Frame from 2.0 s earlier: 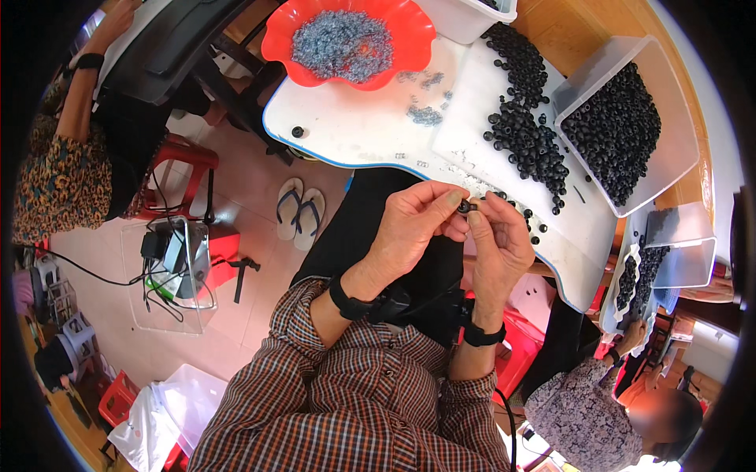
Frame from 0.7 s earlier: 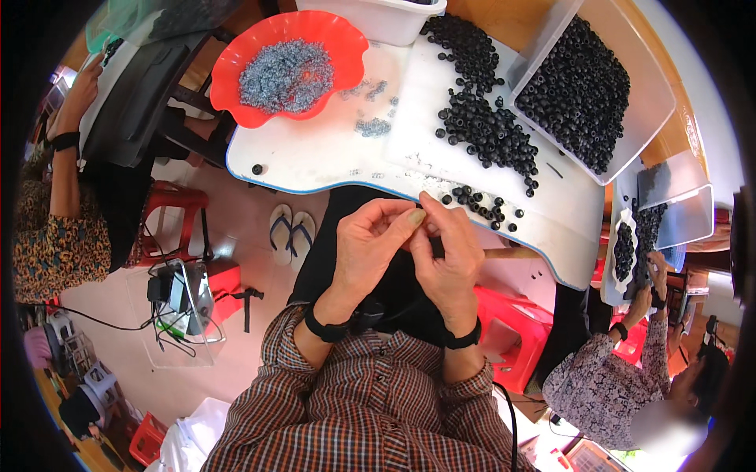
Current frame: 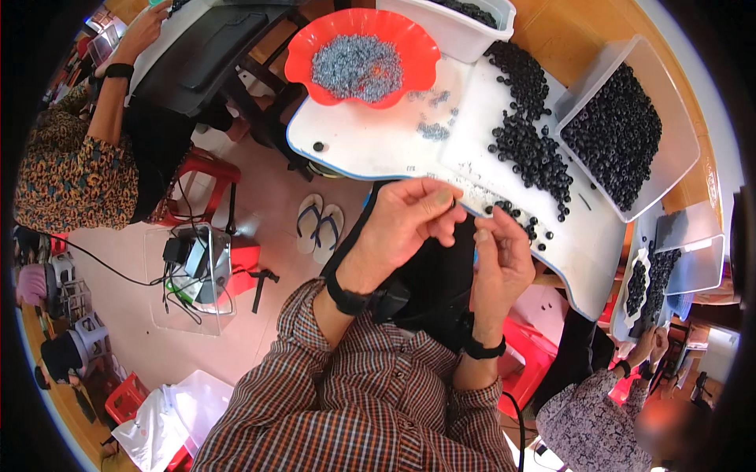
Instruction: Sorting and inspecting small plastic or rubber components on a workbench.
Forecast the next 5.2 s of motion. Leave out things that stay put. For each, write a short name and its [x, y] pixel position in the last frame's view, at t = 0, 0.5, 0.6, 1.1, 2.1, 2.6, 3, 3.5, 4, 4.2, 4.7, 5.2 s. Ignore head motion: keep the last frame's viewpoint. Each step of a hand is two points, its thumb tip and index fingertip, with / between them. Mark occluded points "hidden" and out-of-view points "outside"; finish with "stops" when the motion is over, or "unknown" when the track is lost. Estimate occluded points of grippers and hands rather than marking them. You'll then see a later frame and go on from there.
black round plastic shell: [454, 202] [459, 199] [455, 199] [467, 212] [490, 235] hidden hidden hidden hidden hidden hidden hidden
black round plastic shell: hidden hidden hidden hidden hidden hidden hidden hidden hidden hidden [469, 216] [439, 215]
left hand: [441, 190]/[459, 192] [442, 186]/[465, 188] [443, 188]/[461, 188] [489, 215]/[491, 210] [487, 245]/[497, 229] [494, 162]/[500, 158] [475, 6]/[473, 9] [481, 158]/[479, 158] [488, 212]/[486, 197] [490, 204]/[495, 200] [459, 205]/[474, 205] [431, 206]/[442, 204]
right hand: [484, 233]/[497, 210] [480, 233]/[490, 213] [476, 232]/[485, 213] [494, 226]/[500, 211] [505, 240]/[503, 236] [498, 231]/[493, 230] [484, 239]/[480, 237] [483, 246]/[480, 242] [487, 247]/[485, 244] [494, 241]/[492, 239] [486, 224]/[485, 221] [445, 214]/[447, 214]

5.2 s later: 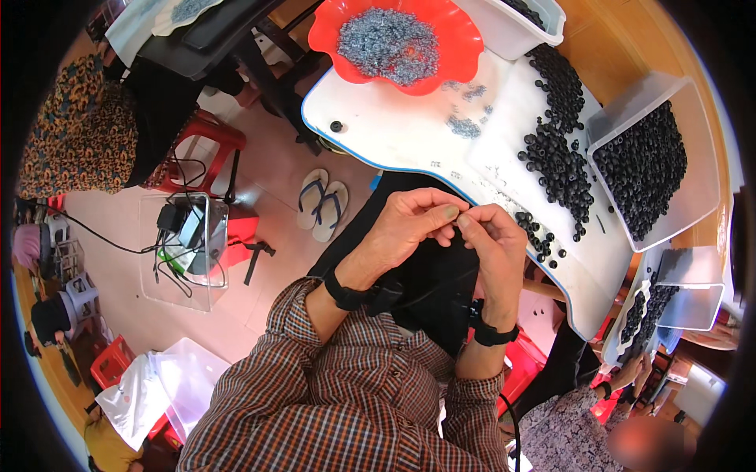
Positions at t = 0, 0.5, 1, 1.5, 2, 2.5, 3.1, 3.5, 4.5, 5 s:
black round plastic shell: [457, 218] [437, 197] [445, 193] [455, 205] [463, 215] [472, 222] stops
small black plastic plunger: hidden hidden hidden hidden hidden hidden hidden hidden [572, 235] [557, 238]
left hand: [451, 208]/[462, 206] [427, 185]/[445, 186] [433, 188]/[450, 182] [443, 199]/[457, 193] [450, 206]/[465, 205] [465, 213]/[477, 210] stops
right hand: [465, 219]/[466, 219] [463, 185]/[467, 174] [470, 202]/[473, 197] [465, 213]/[471, 209] [472, 219]/[472, 220] [481, 221]/[486, 225] [565, 233]/[568, 228] [576, 240]/[587, 232] [570, 239]/[578, 229] [559, 245]/[564, 241]

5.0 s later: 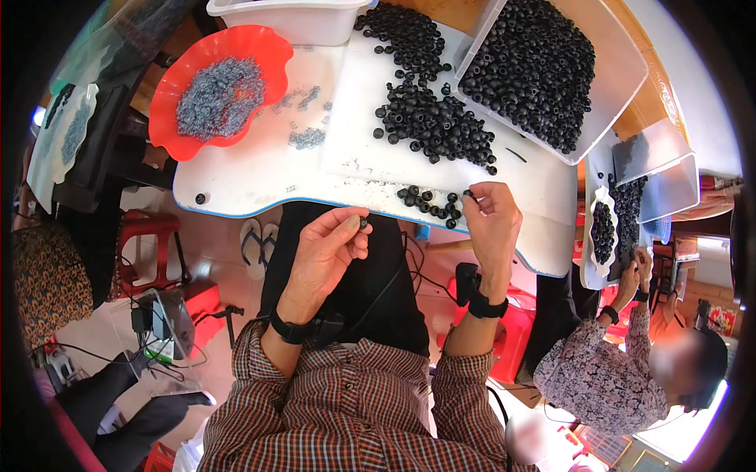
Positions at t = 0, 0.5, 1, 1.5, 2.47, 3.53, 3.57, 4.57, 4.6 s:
black round plastic shell: [363, 223] [362, 222] [362, 222] [364, 224] [393, 214] [375, 212] [375, 212] [375, 218] [376, 219]
small black plastic plunger: [468, 194] hidden hidden hidden [398, 217] [386, 212] [386, 212] [381, 219] [381, 219]
left hand: [351, 220]/[363, 211] [350, 219]/[363, 211] [350, 219]/[363, 211] [352, 220]/[366, 211] [377, 214]/[392, 202] [358, 209]/[378, 198] [358, 209]/[379, 198] [360, 217]/[374, 202] [361, 217]/[375, 203]
right hand: [473, 199]/[478, 193] [479, 183]/[486, 169] [484, 181]/[486, 170] [475, 177]/[480, 168] [405, 218]/[404, 206] [390, 219]/[391, 209] [390, 218]/[391, 209] [387, 222]/[391, 214] [386, 223]/[391, 215]

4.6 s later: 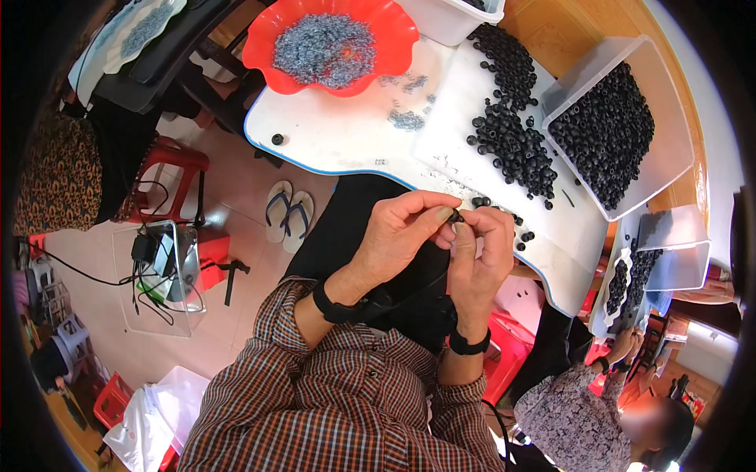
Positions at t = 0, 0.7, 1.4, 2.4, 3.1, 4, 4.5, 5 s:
black round plastic shell: [455, 216] [442, 215] [428, 214] [440, 172] hidden hidden hidden hidden
black round plastic shell: hidden hidden hidden hidden hidden [523, 210] [467, 213] [441, 210]
left hand: [443, 211]/[457, 202] [438, 222]/[444, 213] [421, 205]/[439, 203] [437, 156]/[453, 162] outside [473, 214]/[477, 210] [459, 210]/[468, 200] [432, 202]/[443, 195]
right hand: [462, 223]/[470, 217] [443, 231]/[453, 226] [452, 235]/[458, 225] [455, 224]/[460, 216] [526, 227]/[530, 221] [521, 220]/[529, 220] [469, 223]/[480, 212] [447, 219]/[448, 207]

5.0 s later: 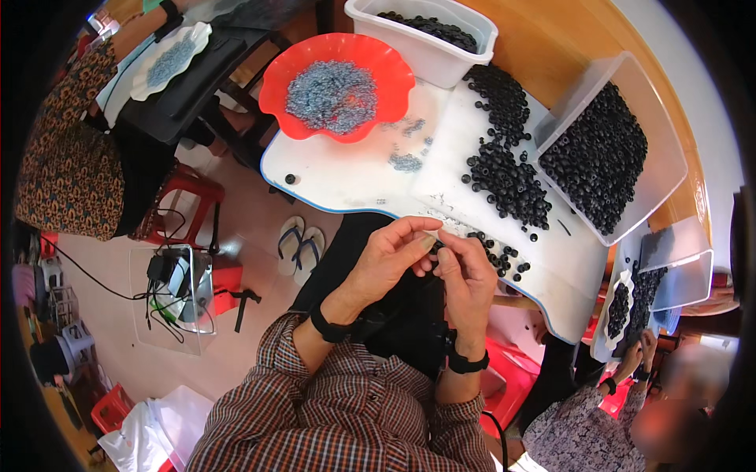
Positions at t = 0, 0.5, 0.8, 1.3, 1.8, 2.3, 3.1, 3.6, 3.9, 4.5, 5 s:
black round plastic shell: [437, 244] [422, 239] [410, 231] [386, 225] [369, 217] [372, 220] [392, 241] [401, 243] [401, 242] [398, 241] [393, 235]
small black plastic plunger: hidden hidden [426, 228] [421, 215] hidden hidden [418, 214] [418, 214] [418, 214] [418, 214] [427, 221]
left hand: [428, 237]/[440, 230] [412, 236]/[422, 231] [399, 226]/[414, 223] [374, 222]/[390, 214] [355, 216]/[373, 206] [360, 217]/[374, 207] [386, 233]/[398, 228] [391, 238]/[404, 234] [389, 237]/[405, 233] [386, 233]/[402, 232] [381, 228]/[398, 225]
right hand: [443, 253]/[444, 241] [429, 244]/[431, 235] [431, 234]/[432, 227] [429, 222]/[430, 212] [392, 210]/[392, 199] [389, 227]/[393, 220] [399, 247]/[407, 245] [408, 251]/[415, 247] [406, 250]/[414, 247] [417, 238]/[419, 240] [428, 219]/[427, 209]

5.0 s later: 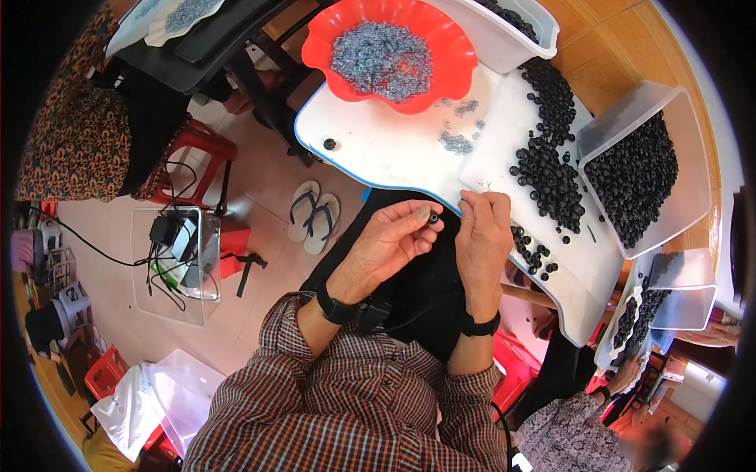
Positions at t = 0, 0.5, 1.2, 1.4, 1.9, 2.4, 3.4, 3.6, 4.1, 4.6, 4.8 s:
black round plastic shell: [432, 218] [443, 221] [468, 227] [470, 228] [472, 230] [475, 231] [468, 234] [472, 235] [470, 234] [467, 234] [464, 230]
small black plastic plunger: [472, 209] [480, 218] [487, 233] [485, 233] [481, 232] [481, 233] [475, 238] [479, 238] hidden hidden hidden
left hand: [422, 210]/[438, 208] [430, 211]/[446, 211] [455, 217]/[472, 216] [456, 217]/[474, 217] [461, 222]/[474, 217] [463, 225]/[475, 218] [459, 230]/[472, 221] [462, 230]/[474, 221] [468, 235]/[467, 227] [460, 228]/[471, 222] [455, 224]/[467, 220]
right hand: [469, 206]/[471, 196] [483, 221]/[481, 206] [490, 237]/[489, 227] [483, 239]/[487, 232] [479, 239]/[484, 232] [478, 238]/[485, 234] [474, 243]/[483, 236] [477, 243]/[486, 235] [468, 244]/[474, 239] [480, 251]/[485, 242] [481, 250]/[487, 242]

